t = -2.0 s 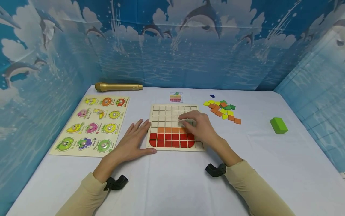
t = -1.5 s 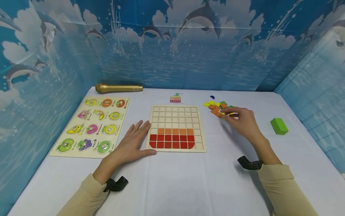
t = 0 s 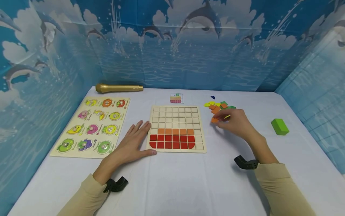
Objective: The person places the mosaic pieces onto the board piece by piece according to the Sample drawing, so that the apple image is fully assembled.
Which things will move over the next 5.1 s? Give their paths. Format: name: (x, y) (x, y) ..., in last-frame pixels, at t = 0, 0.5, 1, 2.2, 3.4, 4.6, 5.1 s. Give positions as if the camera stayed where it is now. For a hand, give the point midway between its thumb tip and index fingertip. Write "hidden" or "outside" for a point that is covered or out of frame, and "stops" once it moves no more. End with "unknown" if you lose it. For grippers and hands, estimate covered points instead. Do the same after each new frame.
orange square tile: (215, 121) (179, 125) (158, 129) (154, 131) stops
orange square tile: (212, 107) (212, 107) (212, 107) (212, 107) (210, 108) (190, 125) (190, 126)
right hand: (220, 121) (184, 125) (162, 129) (188, 111) (215, 107) (195, 125) (201, 112)

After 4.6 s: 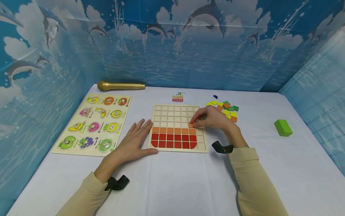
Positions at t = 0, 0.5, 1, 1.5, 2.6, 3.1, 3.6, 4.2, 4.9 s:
orange square tile: (227, 106) (227, 106) (227, 106) (226, 106) (191, 115) (185, 124) stops
right hand: (197, 124) (204, 111) (233, 99) (232, 104) (197, 115) (190, 124) (190, 125) (189, 123) (219, 108)

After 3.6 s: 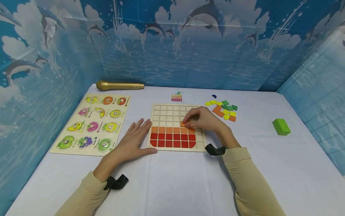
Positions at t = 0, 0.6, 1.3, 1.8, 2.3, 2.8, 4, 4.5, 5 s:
orange square tile: (220, 114) (220, 114) (220, 114) (220, 114) (216, 111) (192, 115) (177, 124) stops
right hand: (189, 124) (188, 122) (218, 108) (223, 112) (218, 112) (195, 116) (179, 123) (186, 116) (213, 108)

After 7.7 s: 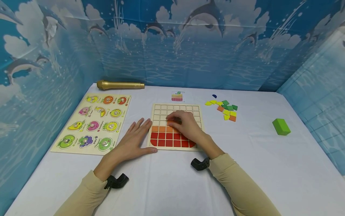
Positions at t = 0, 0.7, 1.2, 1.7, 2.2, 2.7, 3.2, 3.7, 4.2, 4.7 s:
orange square tile: (220, 109) (220, 109) (220, 108) (220, 108) (219, 110) (209, 111) (188, 116) (170, 123) (164, 122) (163, 123)
right hand: (173, 122) (184, 113) (212, 105) (225, 106) (223, 109) (214, 108) (190, 114) (175, 123) (169, 124) (168, 124)

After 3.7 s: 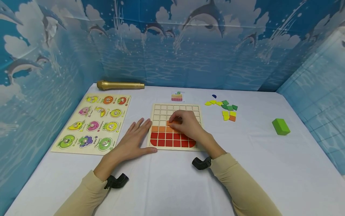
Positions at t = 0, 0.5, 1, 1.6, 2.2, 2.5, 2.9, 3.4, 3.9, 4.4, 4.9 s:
orange square tile: (170, 123) (163, 122) stops
orange square tile: (232, 118) (232, 118) (232, 118) (232, 118) (232, 118) (232, 118) (232, 118) (232, 119) (232, 119) (211, 117) (181, 120)
right hand: (174, 123) (169, 124) (168, 124) (176, 119) (212, 112) (227, 108) (241, 113) (236, 117) (236, 119) (215, 116) (184, 120)

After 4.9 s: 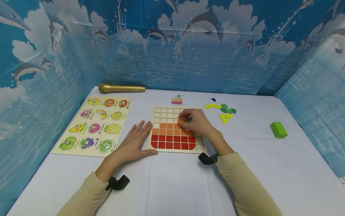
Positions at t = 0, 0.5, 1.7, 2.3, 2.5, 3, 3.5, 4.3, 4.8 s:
orange square tile: (181, 122) (163, 123) (156, 125) stops
yellow rounded tile: (225, 121) (225, 121) (225, 121) hidden hidden hidden (225, 120) (195, 118) (190, 120)
right hand: (184, 122) (166, 123) (166, 121) (201, 113) (213, 113) (229, 117) (230, 119) (198, 117) (193, 119)

